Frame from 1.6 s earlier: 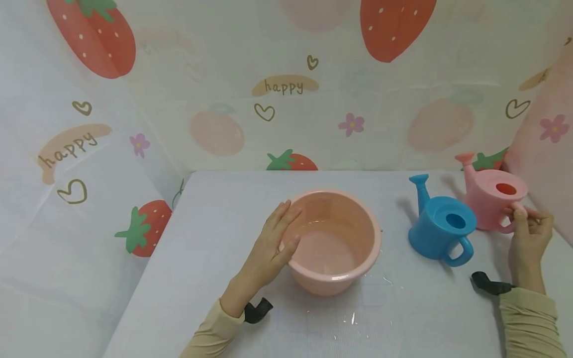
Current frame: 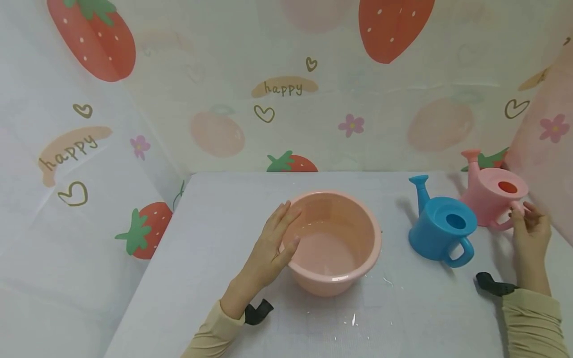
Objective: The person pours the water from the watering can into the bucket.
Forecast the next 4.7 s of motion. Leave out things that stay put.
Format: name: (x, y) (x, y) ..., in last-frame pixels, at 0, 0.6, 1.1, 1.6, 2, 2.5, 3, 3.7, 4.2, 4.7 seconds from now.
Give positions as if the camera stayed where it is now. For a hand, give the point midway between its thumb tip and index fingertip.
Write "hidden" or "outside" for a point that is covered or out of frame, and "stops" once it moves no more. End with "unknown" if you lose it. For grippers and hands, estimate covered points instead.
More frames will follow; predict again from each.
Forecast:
right hand: (501, 202) (511, 196) (490, 192) (460, 200) (453, 210) (443, 219) (444, 224) (444, 224) (442, 226) (440, 227)

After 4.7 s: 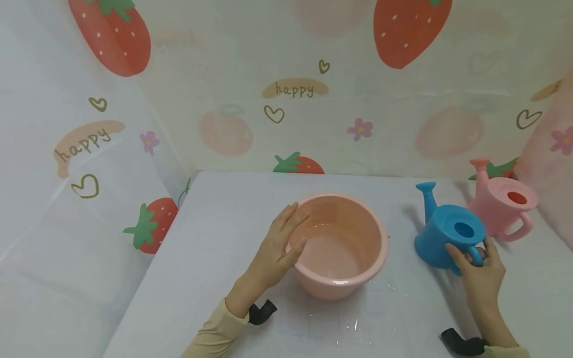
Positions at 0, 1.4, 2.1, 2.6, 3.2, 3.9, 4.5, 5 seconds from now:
blue watering can: (449, 237) (459, 240) (476, 235) (480, 227) (476, 217) (471, 211) (457, 215) (448, 223)
right hand: (447, 234) (462, 234) (482, 231) (489, 221) (486, 212) (487, 202) (474, 203) (465, 208)

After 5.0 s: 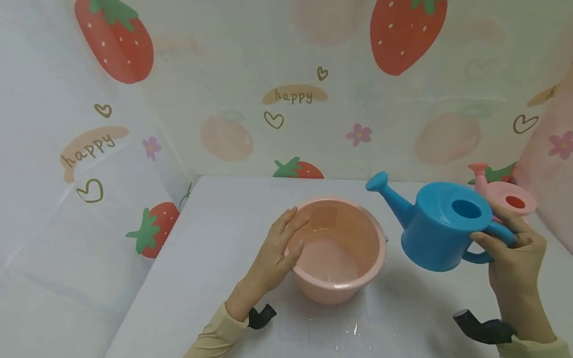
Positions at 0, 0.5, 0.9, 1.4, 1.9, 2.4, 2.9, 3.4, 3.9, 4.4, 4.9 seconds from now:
blue watering can: (444, 226) (439, 232) (433, 238) (426, 242) (426, 245) (424, 244) stops
right hand: (461, 211) (455, 216) (448, 221) (439, 223) (439, 225) (437, 224) (435, 224) (437, 223) (438, 223) (441, 224) (442, 221)

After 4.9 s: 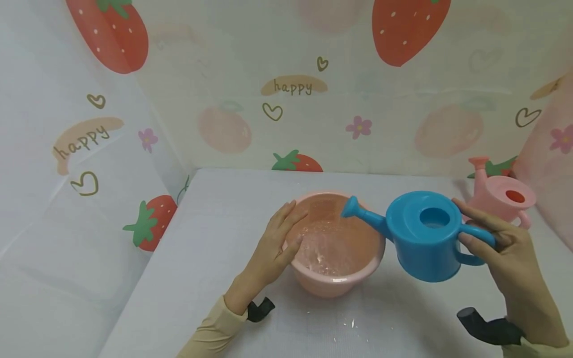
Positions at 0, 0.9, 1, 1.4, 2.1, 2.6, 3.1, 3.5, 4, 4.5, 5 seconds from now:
right hand: (443, 216) (443, 214) (443, 214) (442, 217) (443, 225) (444, 226) (444, 225) (444, 225) (445, 228) stops

